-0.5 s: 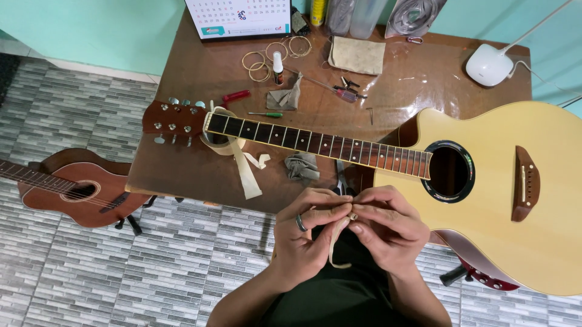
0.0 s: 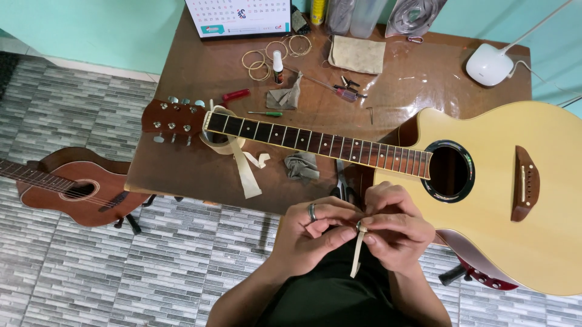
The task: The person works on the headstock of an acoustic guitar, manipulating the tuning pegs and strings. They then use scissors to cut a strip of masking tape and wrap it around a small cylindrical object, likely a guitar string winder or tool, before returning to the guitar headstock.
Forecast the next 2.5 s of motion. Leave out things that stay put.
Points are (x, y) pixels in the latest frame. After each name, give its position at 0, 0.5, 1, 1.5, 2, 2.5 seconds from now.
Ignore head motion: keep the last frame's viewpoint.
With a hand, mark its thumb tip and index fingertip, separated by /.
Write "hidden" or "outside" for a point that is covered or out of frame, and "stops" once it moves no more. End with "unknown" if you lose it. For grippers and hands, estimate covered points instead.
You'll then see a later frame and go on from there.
left hand: (355, 234)/(360, 220) (357, 235)/(357, 221) (360, 232)/(366, 215) (365, 235)/(368, 216) (360, 228)/(363, 207) (363, 231)/(365, 213)

